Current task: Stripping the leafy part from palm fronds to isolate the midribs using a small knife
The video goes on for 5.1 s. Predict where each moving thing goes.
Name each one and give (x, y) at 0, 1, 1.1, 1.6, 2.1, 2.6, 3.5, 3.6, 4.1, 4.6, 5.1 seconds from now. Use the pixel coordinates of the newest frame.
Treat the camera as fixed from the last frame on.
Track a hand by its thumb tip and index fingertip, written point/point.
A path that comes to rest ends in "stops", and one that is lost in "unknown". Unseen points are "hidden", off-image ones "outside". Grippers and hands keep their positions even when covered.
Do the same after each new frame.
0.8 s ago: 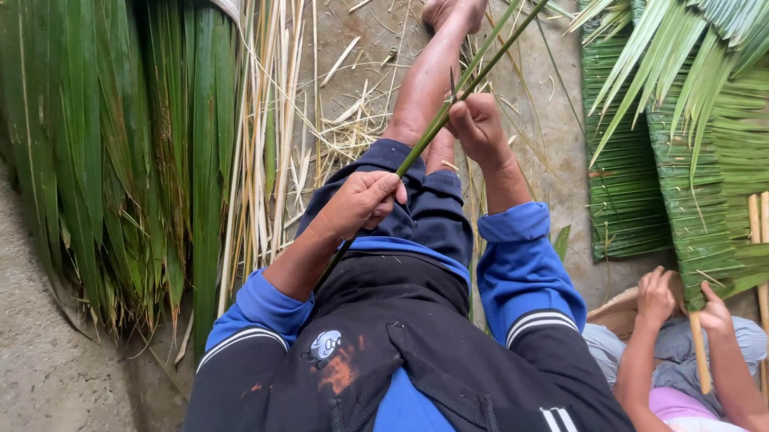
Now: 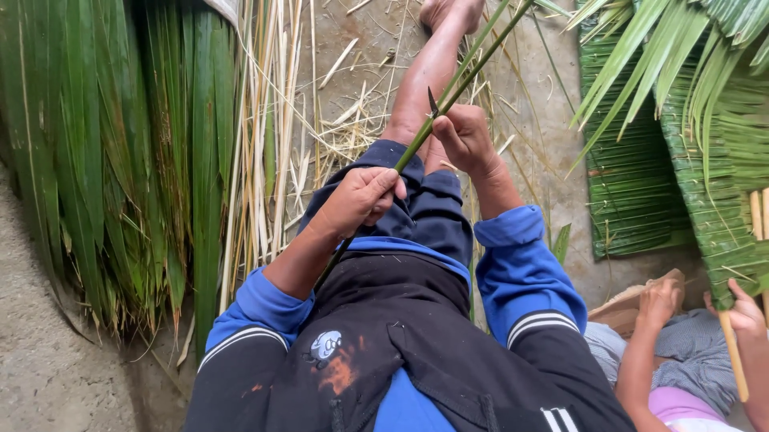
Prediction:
small knife: (435, 110) (451, 96) (451, 91) (455, 96) (441, 110) (444, 111) (457, 114) (457, 113) (450, 114) (442, 123) (457, 110)
left hand: (391, 169)/(401, 192) (384, 177)/(398, 198) (385, 176)/(399, 197) (388, 175)/(401, 196) (389, 172)/(402, 193) (396, 174)/(410, 191) (395, 178)/(406, 201) (395, 178)/(406, 201) (394, 174)/(405, 197) (398, 172)/(407, 195) (398, 187)/(409, 199)
right hand: (440, 120)/(442, 141) (432, 125)/(454, 123) (450, 105)/(456, 126) (439, 120)/(448, 126) (416, 144)/(438, 140) (453, 111)/(441, 146) (434, 144)/(447, 130) (434, 139)/(448, 134) (424, 151)/(441, 130) (455, 129)/(439, 151) (461, 112)/(447, 133)

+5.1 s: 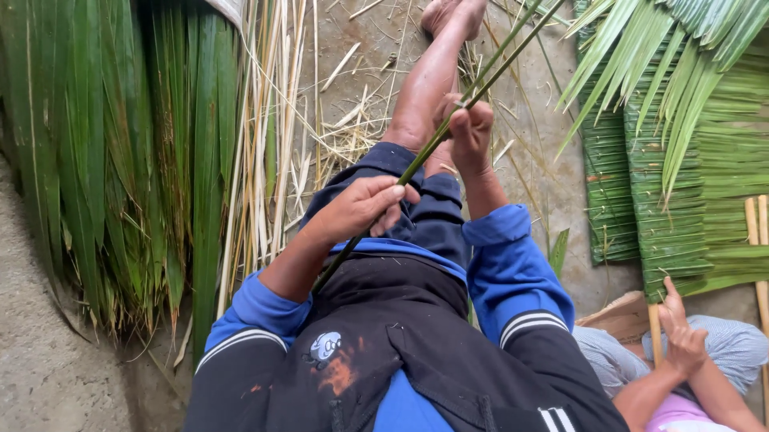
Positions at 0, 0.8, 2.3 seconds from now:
right hand: (461, 114)/(447, 135) (474, 118)/(449, 143) (449, 130)/(449, 132)

